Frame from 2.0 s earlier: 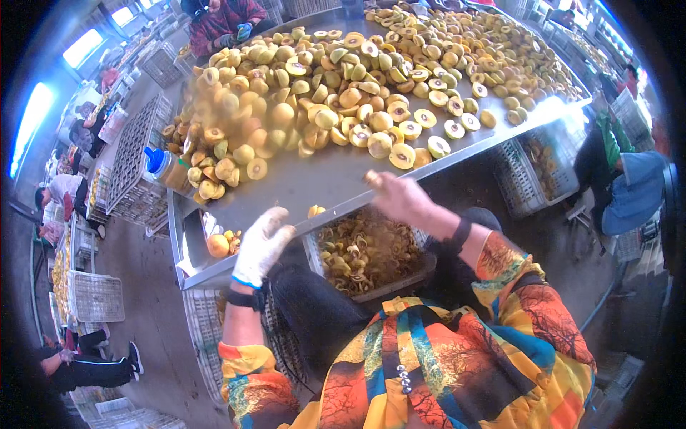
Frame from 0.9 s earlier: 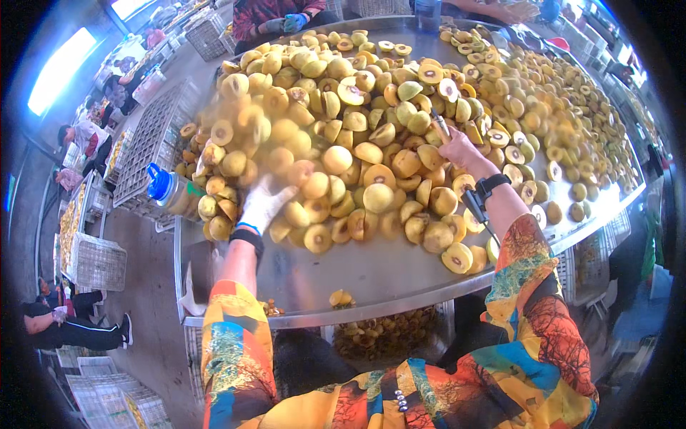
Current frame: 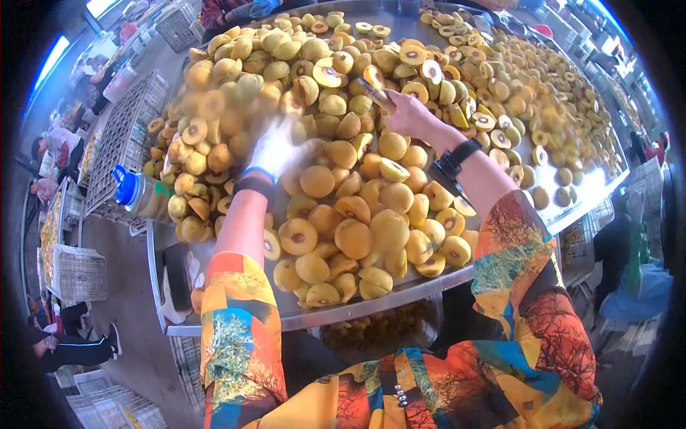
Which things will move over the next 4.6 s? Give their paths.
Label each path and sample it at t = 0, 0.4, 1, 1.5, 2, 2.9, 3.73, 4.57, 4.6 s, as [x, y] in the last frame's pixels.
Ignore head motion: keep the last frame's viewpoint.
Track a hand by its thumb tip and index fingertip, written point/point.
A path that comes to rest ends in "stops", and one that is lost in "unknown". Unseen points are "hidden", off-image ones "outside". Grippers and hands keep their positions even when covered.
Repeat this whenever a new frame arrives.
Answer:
wooden-handled pitting knife: [378, 97] [351, 107] [415, 163] [382, 361] [362, 363] [357, 365] [374, 380] [367, 327] [365, 325]
yellow peach half: hidden hidden [299, 228] [359, 373] [341, 361] [347, 363] [328, 345] hidden hidden
left hand: [315, 144]/[297, 113] [325, 144]/[316, 122] [301, 233]/[299, 201] [336, 370]/[348, 348] [301, 352]/[333, 343] [323, 342]/[353, 341] [303, 329]/[325, 333] [216, 347]/[202, 341] [222, 342]/[202, 334]
right hand: [391, 114]/[379, 96] [367, 124]/[353, 108] [408, 195]/[410, 181] [356, 381]/[365, 356] [364, 379]/[374, 363] [364, 383]/[371, 371] [368, 401]/[367, 397] [370, 341]/[377, 319] [368, 340]/[375, 319]

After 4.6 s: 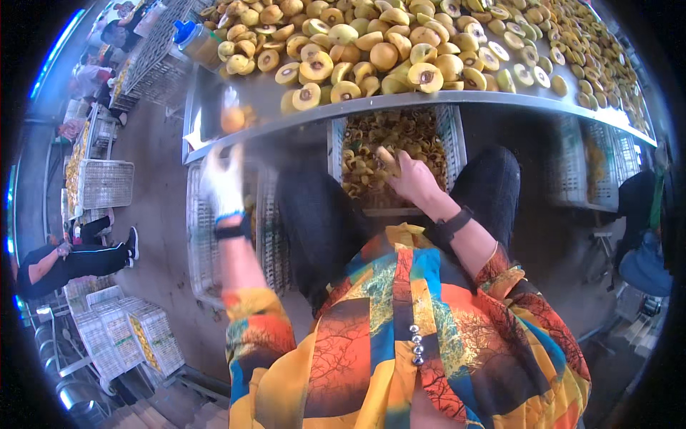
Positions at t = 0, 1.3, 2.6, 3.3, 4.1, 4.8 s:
wooden-handled pitting knife: [387, 160] hidden [374, 183] [383, 176] [359, 146] [366, 168]
yellow peach half: [307, 97] [364, 148] [369, 158] hidden hidden hidden
yellow peach half: [289, 102] [289, 102] [289, 102] [289, 102] [322, 120] [356, 138]
left hand: [240, 145]/[221, 145] [340, 129]/[361, 129] [356, 126]/[370, 138] [244, 134]/[227, 132] [289, 108]/[320, 106] [350, 107]/[367, 130]
right hand: [388, 176]/[398, 155] [382, 177]/[397, 170] [375, 207]/[378, 203] [390, 194]/[398, 184] [360, 168]/[375, 158] [374, 190]/[380, 181]

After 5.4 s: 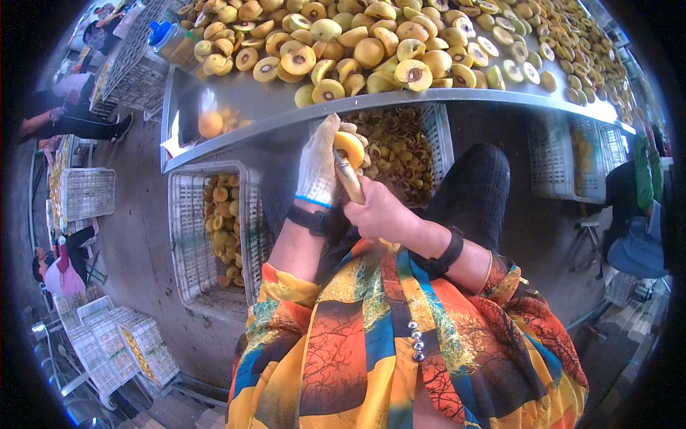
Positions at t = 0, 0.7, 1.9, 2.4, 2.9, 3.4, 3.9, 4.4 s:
wooden-handled pitting knife: [347, 177] [368, 163] [370, 124] [358, 156] [354, 163] [356, 167] [330, 165] [353, 167]
yellow peach half: [328, 93] [328, 93] [336, 136] [343, 134] [341, 137] [351, 140] [322, 137] [344, 141]
left hand: [332, 117]/[350, 130] [226, 148]/[209, 146] [302, 111]/[337, 115] [305, 119]/[328, 111] [315, 107]/[341, 117] [338, 113]/[354, 126] [302, 111]/[316, 112] [332, 102]/[351, 119]
right hand: [346, 207]/[346, 197] [369, 182]/[381, 177] [361, 145]/[384, 141] [358, 182]/[377, 174] [360, 191]/[371, 177] [362, 200]/[369, 188] [332, 194]/[340, 184] [359, 199]/[354, 184]

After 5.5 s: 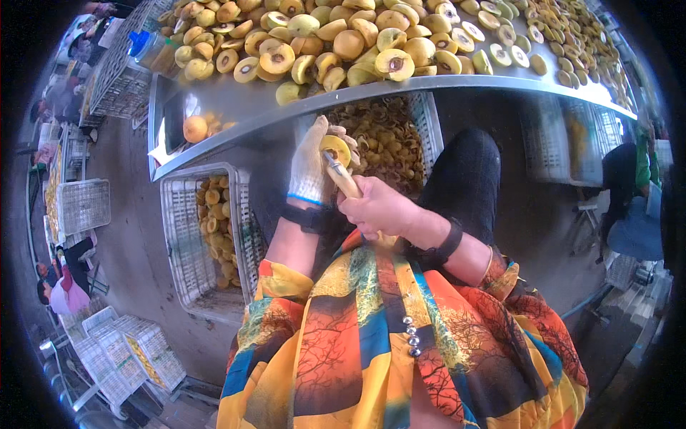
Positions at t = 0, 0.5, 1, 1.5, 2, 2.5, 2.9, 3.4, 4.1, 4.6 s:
wooden-handled pitting knife: [342, 177] [356, 167] [383, 171] [373, 157] [361, 94] [344, 136] [345, 145] [343, 156] [366, 129] [369, 116]
yellow peach half: [333, 152] [191, 213] [193, 213] hidden hidden hidden hidden hidden hidden hidden
orange-yellow peach half: [277, 59] [277, 59] [277, 59] [275, 55] [346, 109] [313, 129] [326, 128] [330, 133] [316, 143] [335, 122]
left hand: [320, 118]/[340, 130] [166, 204]/[186, 198] [159, 207]/[187, 192] [283, 74]/[277, 38] [334, 133]/[344, 74] [277, 117]/[313, 111] [291, 118]/[313, 114] [306, 119]/[321, 112] [275, 117]/[323, 122] [277, 121]/[314, 101]
right hand: [342, 207]/[343, 203] [365, 182]/[372, 170] [398, 180]/[396, 170] [379, 172]/[385, 161] [339, 120]/[345, 104] [338, 157]/[357, 147] [346, 169]/[362, 158] [352, 187]/[359, 172] [345, 154]/[362, 141] [347, 125]/[343, 128]

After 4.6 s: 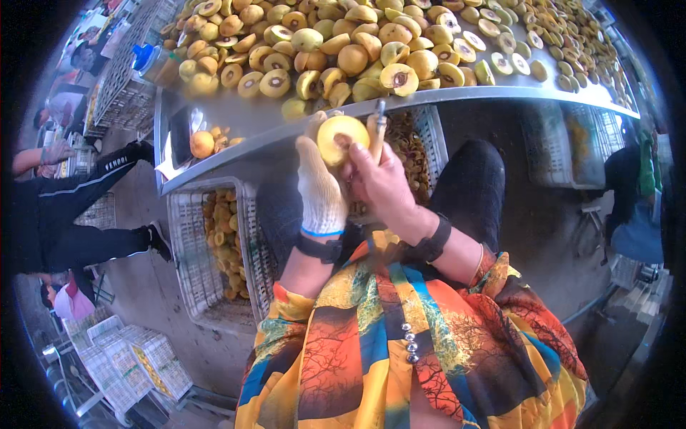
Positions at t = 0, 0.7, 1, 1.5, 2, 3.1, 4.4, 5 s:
wooden-handled pitting knife: [376, 133] [345, 174] [344, 184] [341, 195] [356, 191] [398, 138] [367, 176] [361, 183]
orange-yellow peach half: [343, 140] [331, 148] [337, 157] [335, 166] [312, 148] [364, 158] [316, 174] [325, 188]
left hand: [286, 140]/[321, 118] [286, 139]/[316, 126] [305, 121]/[337, 135] [317, 134]/[333, 141] [280, 124]/[314, 126] [345, 183]/[330, 138] [304, 156]/[308, 147] [321, 170]/[327, 165]
right hand: [355, 142]/[350, 145] [348, 199]/[361, 186] [348, 211]/[358, 197] [340, 216]/[348, 208] [349, 226]/[347, 220] [371, 156]/[373, 148] [371, 189]/[377, 166] [376, 187]/[381, 166]

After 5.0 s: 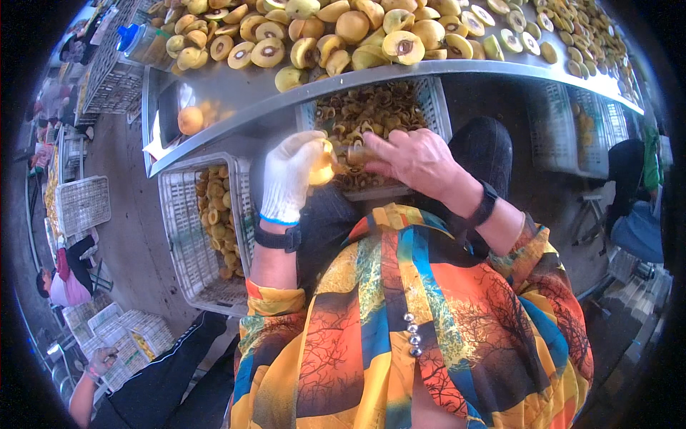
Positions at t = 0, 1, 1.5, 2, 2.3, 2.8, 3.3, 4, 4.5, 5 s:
wooden-handled pitting knife: [360, 157] [445, 115] [403, 95] [356, 136] [354, 140] [353, 153] [351, 159] [348, 167] [355, 161] [397, 123]
yellow peach half with red pit: [403, 47] [404, 40] [370, 106] [336, 118] [341, 115] [339, 130] [341, 131] [345, 137] [237, 145] hidden
left hand: [317, 143]/[323, 137] [409, 61]/[398, 31] [363, 131]/[355, 61] [293, 99]/[325, 97] [306, 103]/[327, 93] [310, 94]/[348, 107] [316, 99]/[338, 110] [333, 99]/[353, 118] [209, 129]/[231, 121] [309, 74]/[286, 71]
right hand: [376, 161]/[382, 138] [431, 125]/[441, 122] [380, 110]/[376, 103] [350, 156]/[369, 148] [349, 159]/[369, 152] [350, 174]/[370, 165] [352, 182]/[360, 173] [345, 196]/[347, 192] [357, 195]/[352, 189] [389, 143]/[400, 139]

